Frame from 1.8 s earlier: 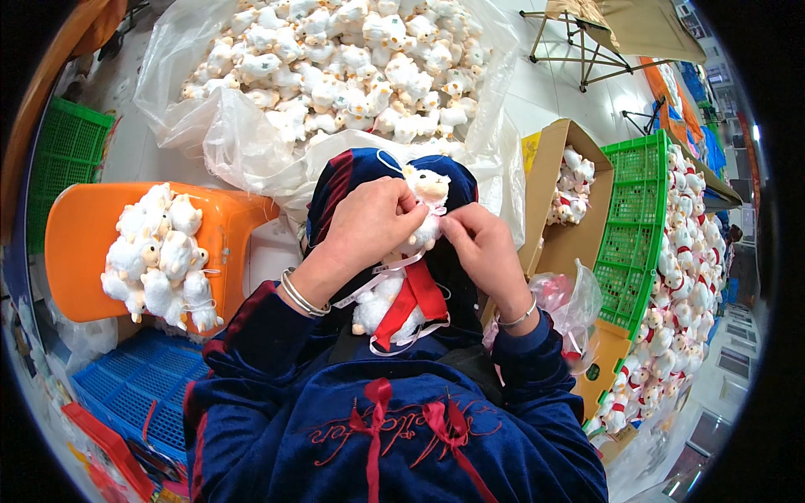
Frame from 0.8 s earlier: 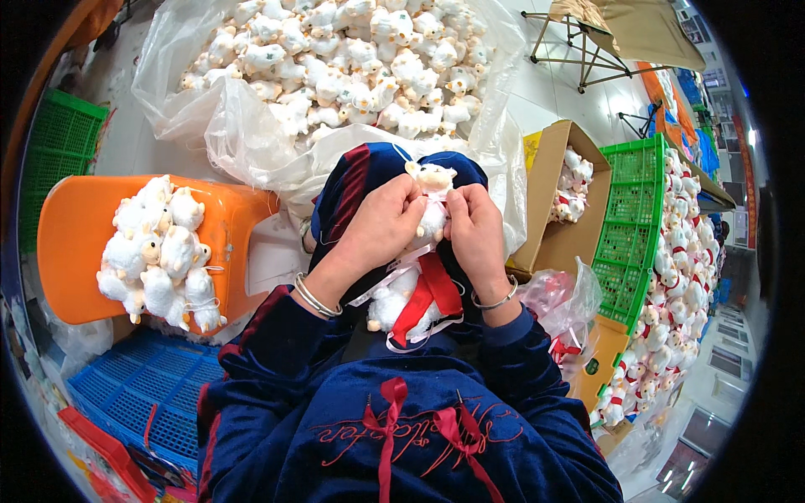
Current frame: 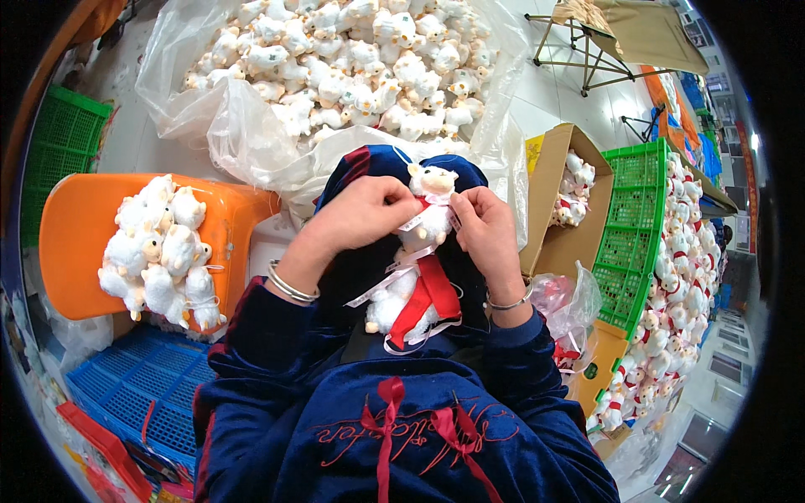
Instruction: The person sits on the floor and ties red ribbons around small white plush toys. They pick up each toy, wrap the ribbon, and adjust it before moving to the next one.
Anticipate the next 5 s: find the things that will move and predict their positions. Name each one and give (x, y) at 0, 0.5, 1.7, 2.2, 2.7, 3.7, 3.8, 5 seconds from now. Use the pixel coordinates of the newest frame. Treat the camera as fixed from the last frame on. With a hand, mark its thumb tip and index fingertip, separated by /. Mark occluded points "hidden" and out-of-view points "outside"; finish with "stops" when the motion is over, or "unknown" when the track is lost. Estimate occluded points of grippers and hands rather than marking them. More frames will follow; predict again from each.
left hand: (416, 206)/(407, 212) (410, 212)/(403, 211) (403, 203)/(401, 198) (416, 201)/(410, 205) (414, 208)/(408, 215) (426, 214)/(408, 216) (426, 213)/(408, 216) (427, 201)/(415, 196)
right hand: (451, 197)/(452, 209) (444, 202)/(446, 211) (432, 204)/(437, 210) (441, 202)/(445, 210) (446, 204)/(441, 214) (441, 204)/(436, 209) (441, 204)/(437, 209) (443, 219)/(442, 213)

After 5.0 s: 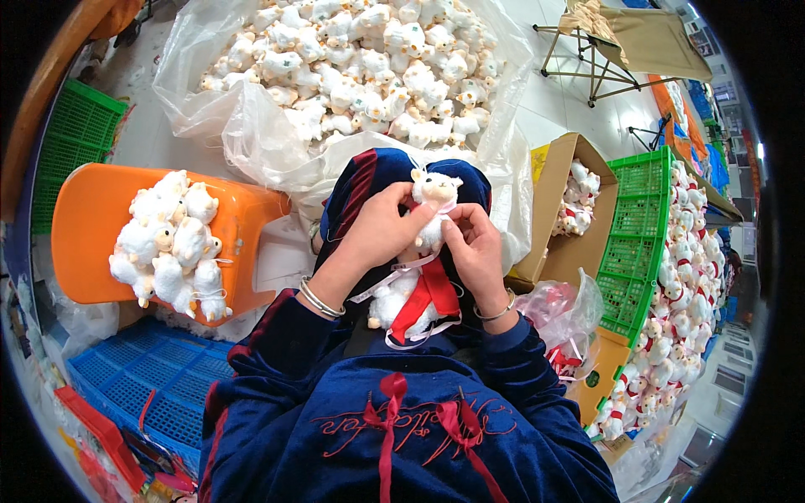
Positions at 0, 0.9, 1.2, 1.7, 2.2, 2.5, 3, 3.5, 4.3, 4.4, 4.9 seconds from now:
white plush toy with bow: (430, 211) (423, 210) (415, 204) (454, 201) hidden hidden hidden hidden hidden hidden hidden
white plush toy: (405, 303) (405, 303) (405, 303) (405, 303) (405, 303) (405, 303) (405, 303) (405, 303) (410, 307) (410, 308) (428, 310)
red ribbon with pink ties: (443, 287) (443, 287) (443, 287) (443, 287) (484, 270) (481, 271) (478, 238) (397, 186) (373, 190) (397, 207) (438, 243)
left hand: (430, 202)/(419, 198) (405, 193)/(409, 195) (385, 176)/(392, 197) (393, 197)/(395, 199) (403, 224)/(400, 224) (409, 252)/(403, 249) (456, 265)/(454, 233) (374, 208)/(382, 203) (358, 207)/(368, 200) (375, 223)/(379, 216) (419, 268)/(415, 259)
right hand: (445, 220)/(444, 214) (454, 217)/(446, 220) (419, 235)/(439, 208) (461, 217)/(484, 190) (513, 251)/(510, 245) (486, 278)/(489, 262) (483, 230)/(478, 229) (459, 252)/(458, 243) (437, 321)/(434, 288) (437, 325)/(430, 292) (436, 336)/(440, 296)

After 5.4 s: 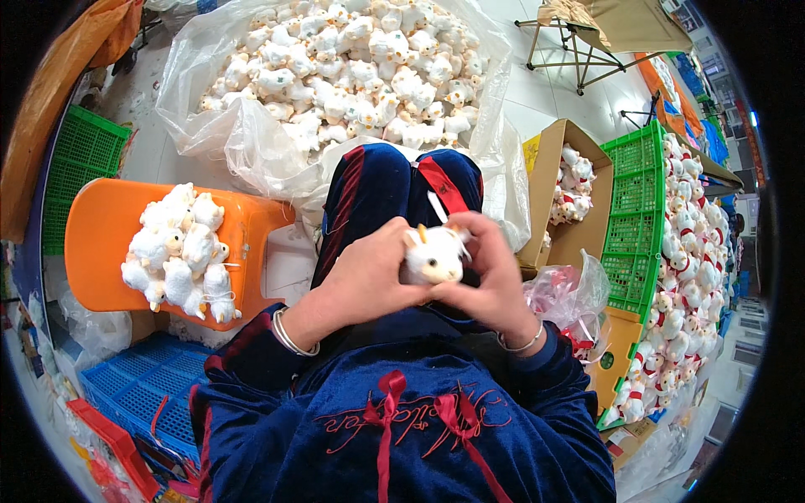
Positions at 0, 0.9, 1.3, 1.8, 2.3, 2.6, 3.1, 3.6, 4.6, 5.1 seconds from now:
white plush toy: (433, 257) (408, 207) (411, 201) (402, 199) (411, 198) (416, 196) stops
red ribbon with pink ties: (430, 218) (434, 208) (426, 200) (400, 197) (410, 186) (416, 182) (420, 180) (416, 181) (417, 182) (414, 187)
left hand: (427, 284)/(426, 247) (414, 213)/(391, 211) (411, 206)/(381, 210) (396, 206)/(381, 206) (411, 190)/(407, 187) (418, 187)/(418, 180) (422, 196)/(425, 190) (423, 188)/(422, 190) (417, 190)/(416, 188) (417, 191)/(419, 183)
right hand: (442, 278)/(459, 220) (438, 209)/(440, 209) (432, 201)/(433, 202) (418, 197)/(423, 194) (424, 194)/(430, 193) (427, 193)/(429, 190) (419, 184)/(416, 182) (422, 184)/(421, 173) (452, 163)/(445, 158) (431, 193)/(433, 206)

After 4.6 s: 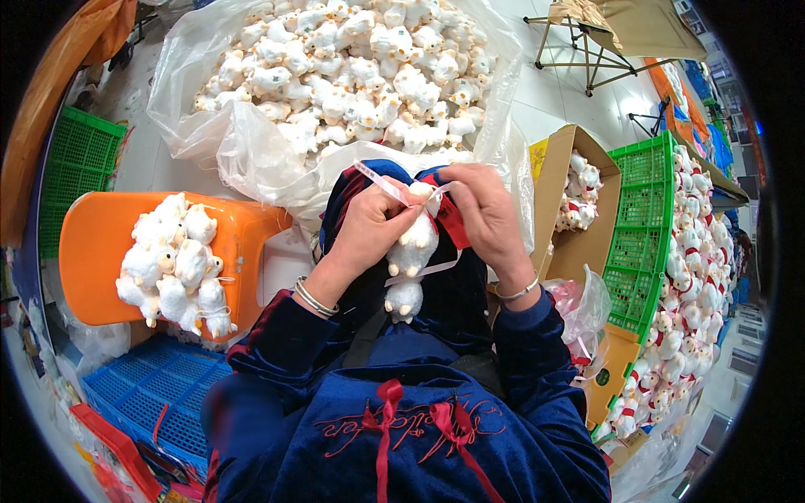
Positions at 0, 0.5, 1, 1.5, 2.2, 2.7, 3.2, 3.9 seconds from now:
right hand: (456, 186)/(449, 179) (433, 214)/(435, 228) (425, 207)/(429, 200) (435, 217)/(431, 219) (436, 213)/(443, 213) (431, 211)/(437, 221) (426, 211)/(436, 214) (430, 216)/(427, 218)

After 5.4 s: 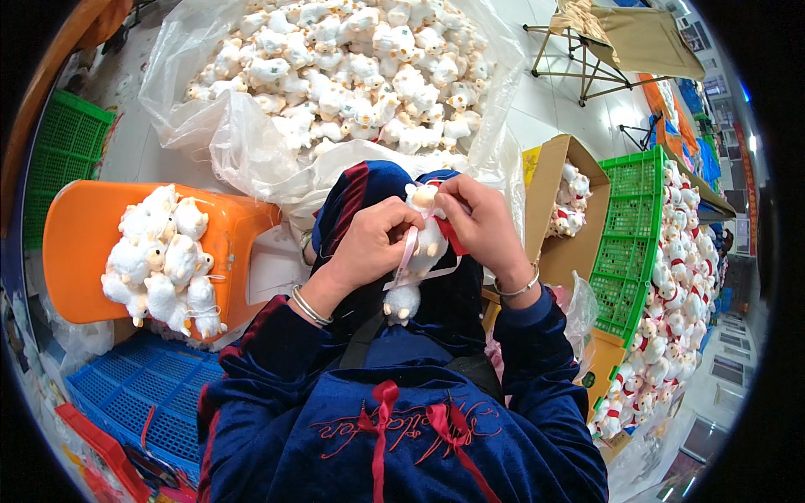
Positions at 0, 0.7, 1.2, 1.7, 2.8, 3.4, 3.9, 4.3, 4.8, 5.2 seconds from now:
left hand: (415, 238)/(416, 228) (426, 227)/(418, 226) (428, 225)/(422, 220) (416, 224)/(418, 222) (432, 210)/(426, 207) (430, 212)/(428, 205) (432, 212)/(427, 205) (430, 211)/(424, 207) (422, 210)/(420, 205) (418, 211)/(419, 205)
right hand: (437, 204)/(440, 202) (448, 234)/(453, 225) (449, 216)/(452, 212) (445, 214)/(448, 211) (442, 207)/(435, 223) (443, 206)/(438, 221) (438, 214)/(434, 219) (432, 214)/(425, 204) (423, 210)/(422, 211) (425, 213)/(423, 211)

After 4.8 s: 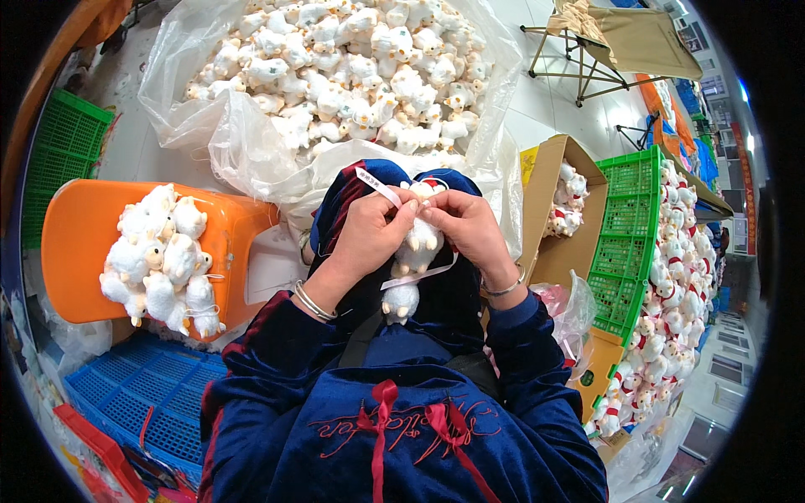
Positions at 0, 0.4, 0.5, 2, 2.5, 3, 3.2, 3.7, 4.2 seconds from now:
left hand: (420, 209)/(418, 203) (416, 210)/(417, 203) (415, 211)/(418, 204) (349, 165)/(354, 167) (402, 225)/(405, 232) (418, 214)/(417, 210) stops

